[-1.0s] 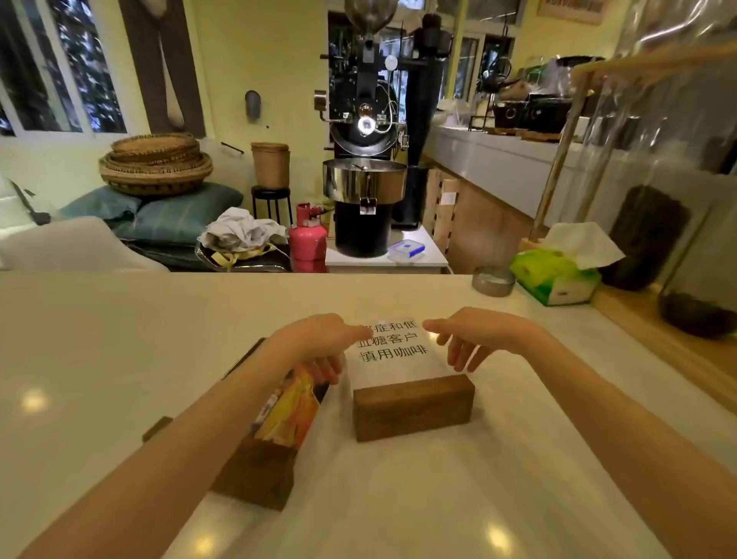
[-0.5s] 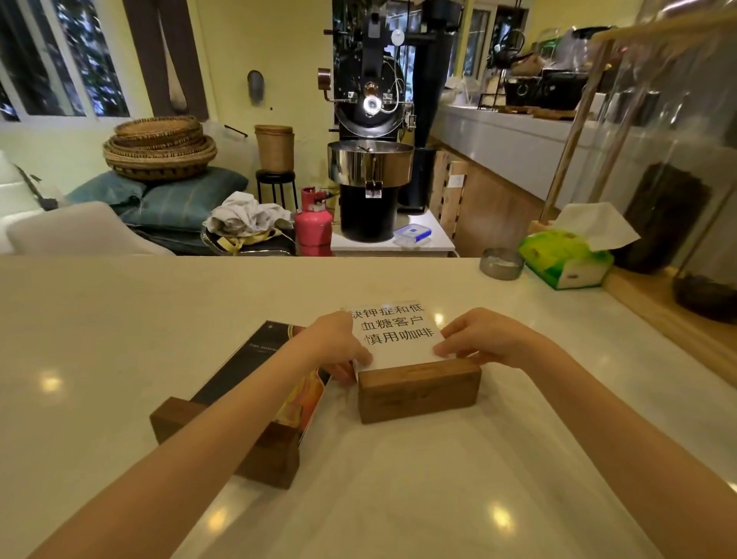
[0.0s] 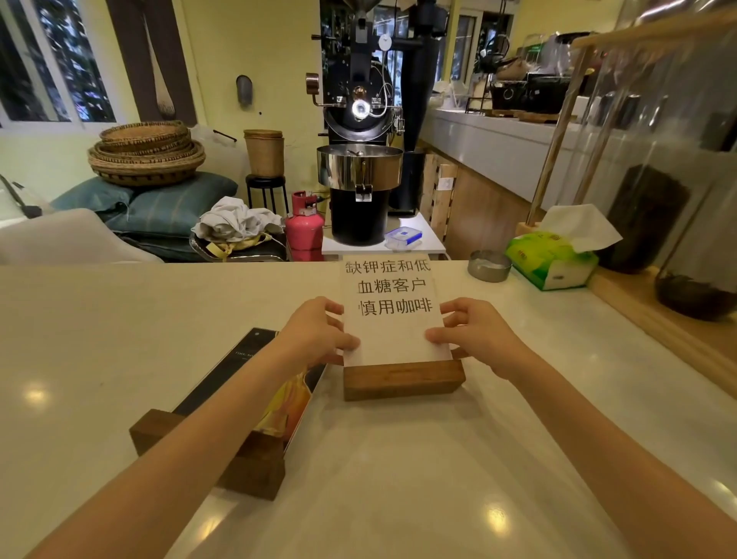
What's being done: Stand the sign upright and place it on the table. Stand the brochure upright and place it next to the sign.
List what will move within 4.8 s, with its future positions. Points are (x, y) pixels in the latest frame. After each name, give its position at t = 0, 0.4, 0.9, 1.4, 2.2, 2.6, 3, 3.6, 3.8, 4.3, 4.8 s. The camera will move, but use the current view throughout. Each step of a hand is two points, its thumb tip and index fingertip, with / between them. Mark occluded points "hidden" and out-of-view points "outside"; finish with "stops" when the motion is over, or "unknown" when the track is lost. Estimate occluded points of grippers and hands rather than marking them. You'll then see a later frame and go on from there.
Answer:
white text sign with wooden base: (396, 326) (395, 300) (404, 312) (405, 314) (409, 308) (409, 308) (409, 308) (409, 308) (409, 308) (409, 308) (417, 309)
black and orange whisky brochure with wooden base: (236, 406) (236, 406) (236, 406) (236, 406) (238, 403) (235, 400) (227, 358) (241, 327) (247, 329) (257, 328) (262, 325)
left hand: (361, 344)/(349, 313) (363, 325)/(349, 293) (366, 338)/(362, 309) (362, 343)/(352, 318) (213, 373)/(214, 368) (209, 388)/(214, 371) (206, 355)/(209, 331) (226, 329)/(214, 309) (231, 332)/(222, 306) (249, 351)/(246, 295) (253, 363)/(238, 301)
right hand: (422, 332)/(432, 309) (424, 315)/(440, 289) (431, 325)/(450, 301) (431, 320)/(461, 297) (284, 403)/(309, 383) (268, 412)/(309, 366) (272, 384)/(308, 314) (290, 369)/(313, 311) (293, 373)/(317, 320) (326, 368)/(331, 356) (435, 349)/(448, 310)

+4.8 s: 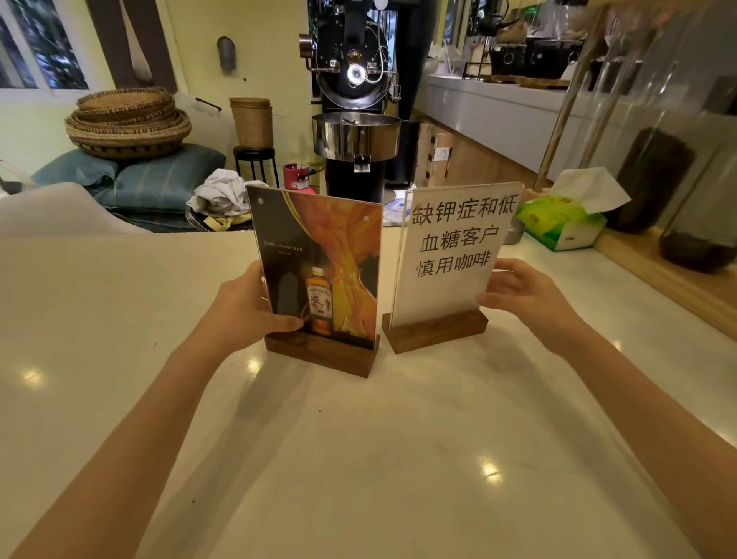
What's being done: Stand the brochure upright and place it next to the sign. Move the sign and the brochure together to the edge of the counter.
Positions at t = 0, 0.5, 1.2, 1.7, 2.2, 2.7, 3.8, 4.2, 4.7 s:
white text sign with wooden base: (451, 266) (459, 268) (578, 267) (670, 273) (727, 280) outside (736, 290) stops
black and orange whisky brochure with wooden base: (320, 280) (328, 277) (458, 243) (563, 229) (622, 227) (649, 225) (664, 214) stops
left hand: (307, 318)/(284, 261) (326, 320)/(286, 271) (448, 283)/(420, 236) (545, 267)/(526, 216) (596, 260)/(589, 209) (624, 257)/(616, 206) (625, 269)/(629, 266) (630, 273)/(625, 260) (634, 278)/(628, 263)
right hand: (473, 301)/(482, 266) (478, 304)/(465, 272) (607, 304)/(595, 276) (697, 314)/(695, 290) outside outside (703, 166)/(713, 179) (713, 164)/(708, 175) (719, 166)/(717, 180)

